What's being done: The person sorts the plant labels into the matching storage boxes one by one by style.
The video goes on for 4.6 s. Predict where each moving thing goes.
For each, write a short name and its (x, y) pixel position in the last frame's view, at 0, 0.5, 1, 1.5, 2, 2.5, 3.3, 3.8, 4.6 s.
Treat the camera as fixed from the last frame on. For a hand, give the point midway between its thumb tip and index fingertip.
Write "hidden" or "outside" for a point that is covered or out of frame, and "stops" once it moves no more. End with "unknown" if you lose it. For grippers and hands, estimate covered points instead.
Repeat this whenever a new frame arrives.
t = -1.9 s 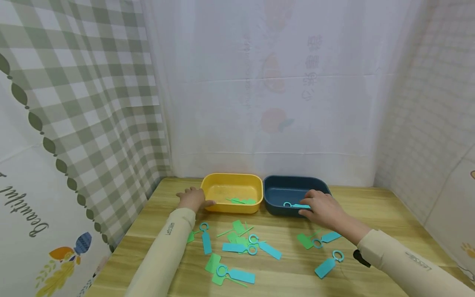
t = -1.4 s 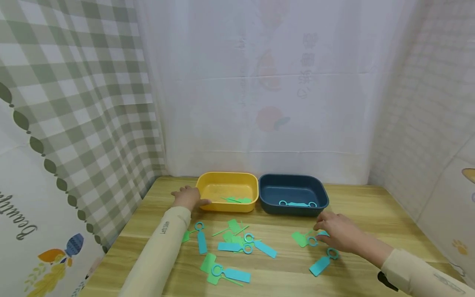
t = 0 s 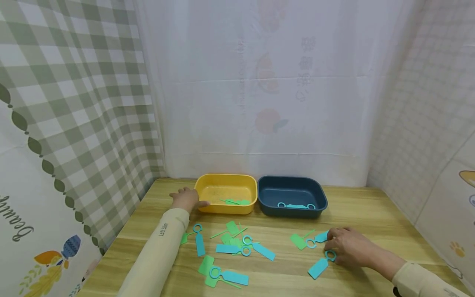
blue ring-top plant label: (321, 266) (318, 267) (304, 251) (298, 231) (297, 207) (299, 197) (295, 193) (290, 191) (288, 199)
right hand: (337, 260) (334, 260) (321, 248) (317, 233) (317, 214) (319, 204) (313, 200) (309, 198) (313, 198)

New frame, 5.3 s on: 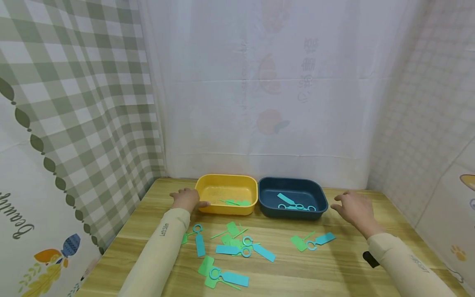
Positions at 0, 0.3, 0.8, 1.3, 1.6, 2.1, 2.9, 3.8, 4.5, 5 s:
blue ring-top plant label: (322, 239) (322, 239) (322, 239) (323, 240) (323, 240) (323, 242) (323, 238) (315, 225) (307, 209) (304, 199)
right hand: (340, 206) (347, 217) (338, 236) (334, 240) (334, 243) (335, 246) (336, 242) (329, 230) (321, 215) (317, 206)

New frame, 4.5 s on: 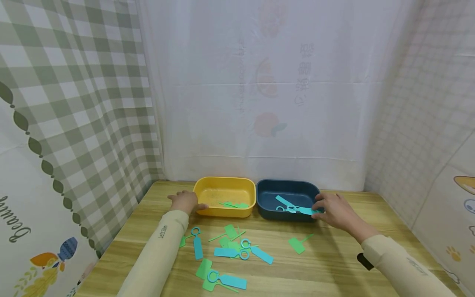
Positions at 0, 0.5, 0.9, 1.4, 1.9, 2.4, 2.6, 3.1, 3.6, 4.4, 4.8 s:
blue ring-top plant label: (304, 210) (301, 201) (297, 200) (294, 199) (290, 199) (283, 205) stops
right hand: (318, 216) (315, 207) (309, 206) (307, 205) (302, 204) (297, 200) (298, 201) (300, 204) (305, 208) (310, 226) (307, 246)

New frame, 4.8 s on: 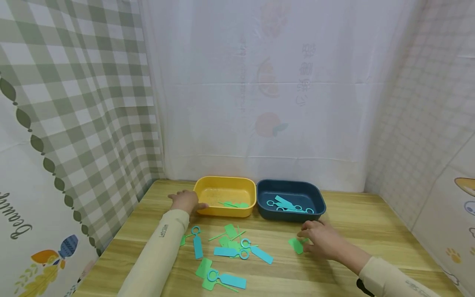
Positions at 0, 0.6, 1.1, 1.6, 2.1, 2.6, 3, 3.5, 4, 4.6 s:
green T-shaped plant label: (296, 245) (297, 245) (297, 247) (297, 249) (299, 251) (299, 253) (299, 252) (292, 247) (274, 235) (259, 216)
right hand: (307, 246) (303, 249) (305, 250) (305, 254) (305, 256) (307, 257) (308, 257) (301, 245) (283, 233) (268, 216)

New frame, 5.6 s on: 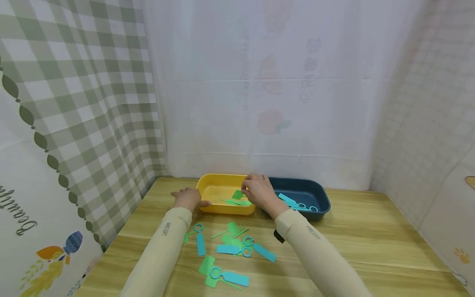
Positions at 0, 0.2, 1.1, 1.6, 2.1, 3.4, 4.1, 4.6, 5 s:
left hand: (205, 202) (206, 202) (205, 202) (205, 202) (206, 203) (183, 233) (189, 238) stops
right hand: (246, 193) (244, 191) (317, 195) (328, 205) (326, 206) stops

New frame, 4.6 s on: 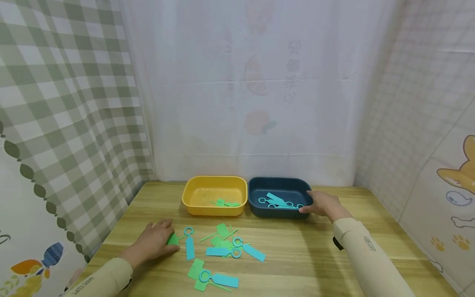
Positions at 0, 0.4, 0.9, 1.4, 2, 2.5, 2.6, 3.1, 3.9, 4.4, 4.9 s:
green T-shaped plant label: (173, 239) (175, 239) (174, 234) (166, 222) (181, 204) (196, 192) (198, 192) (200, 191) (199, 203) stops
left hand: (179, 243) (178, 244) (173, 238) (165, 229) (183, 209) (198, 200) (199, 200) (202, 195) (196, 194) (188, 199) (179, 209)

